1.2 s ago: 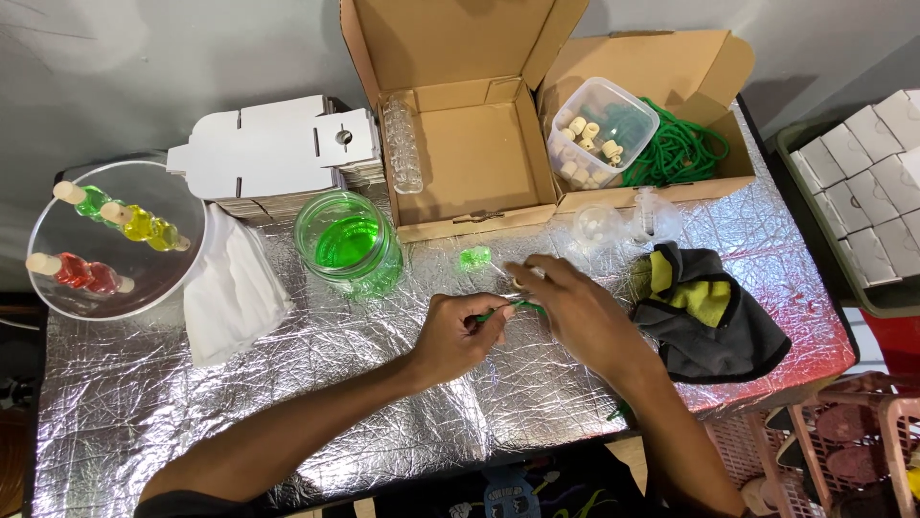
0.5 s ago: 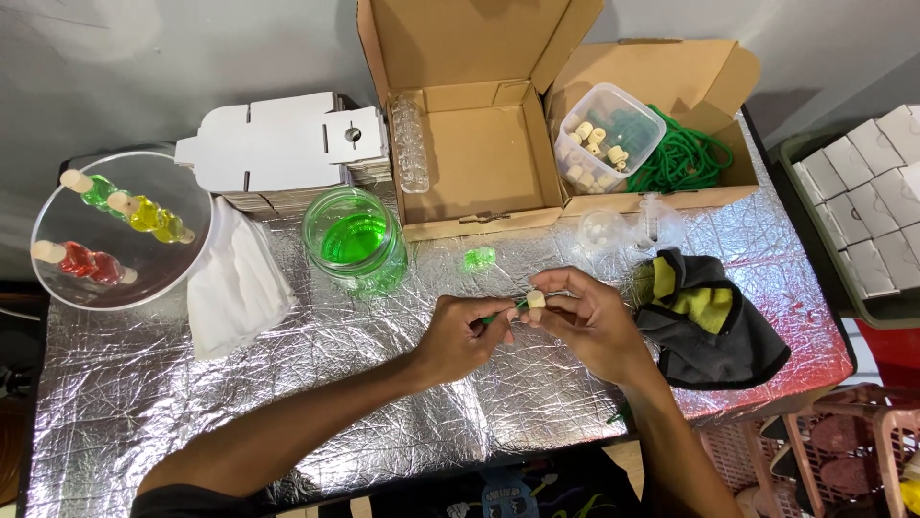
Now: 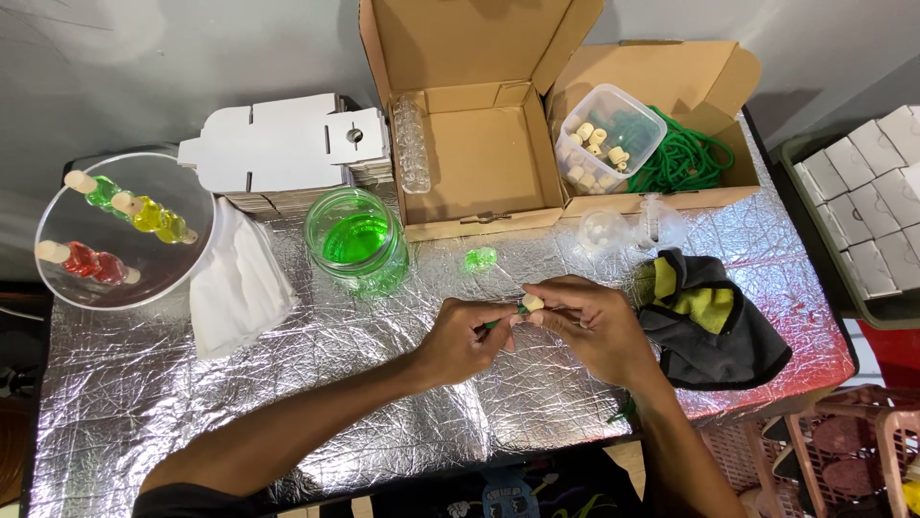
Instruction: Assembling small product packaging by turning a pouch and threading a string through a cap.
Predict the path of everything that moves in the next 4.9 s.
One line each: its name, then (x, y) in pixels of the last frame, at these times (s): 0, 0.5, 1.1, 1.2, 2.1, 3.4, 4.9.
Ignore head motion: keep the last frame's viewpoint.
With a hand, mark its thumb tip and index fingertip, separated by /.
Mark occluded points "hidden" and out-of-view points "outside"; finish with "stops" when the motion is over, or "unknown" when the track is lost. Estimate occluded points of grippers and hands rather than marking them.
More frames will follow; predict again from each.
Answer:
small wooden cap: (532, 302) (529, 310) (520, 313) (520, 312) (509, 304) stops
green string: (515, 311) (508, 304) (524, 294) (523, 292) (615, 336) stops
left hand: (509, 325)/(530, 316) (508, 326)/(527, 328) (511, 309)/(513, 317) (510, 302)/(515, 309) (498, 292)/(511, 290) (493, 289)/(503, 296) (499, 292)/(496, 248)
right hand: (538, 318)/(524, 289) (534, 328)/(526, 300) (522, 330)/(529, 285) (519, 330)/(535, 275) (508, 321)/(522, 297) stops

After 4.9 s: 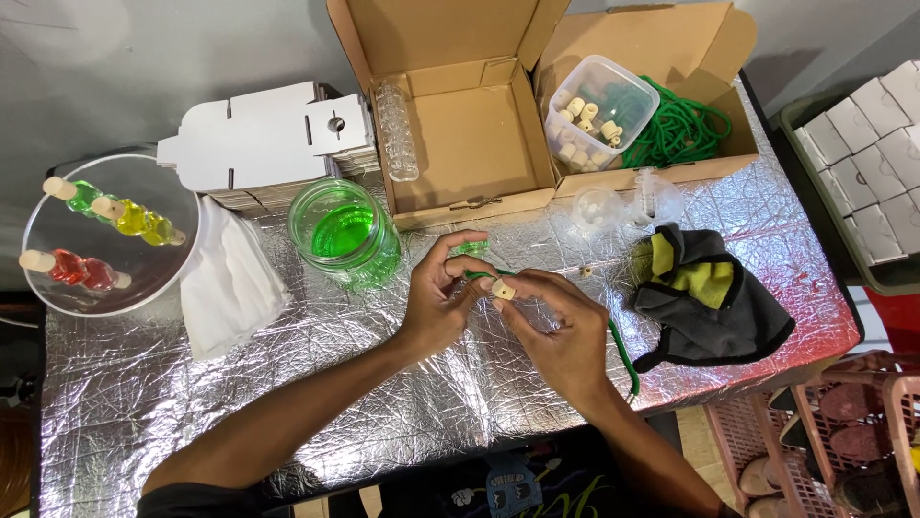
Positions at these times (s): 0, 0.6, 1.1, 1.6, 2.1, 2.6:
green string: (609, 322) (615, 329) (572, 290) stops
left hand: (490, 279)/(486, 234) (496, 283)/(487, 229) (502, 294)/(488, 232) (504, 300)/(493, 246) stops
right hand: (502, 304)/(504, 282) (508, 299)/(515, 277) (515, 297)/(509, 287) (522, 300)/(522, 298) (526, 306)/(527, 306) (515, 319)/(512, 283)

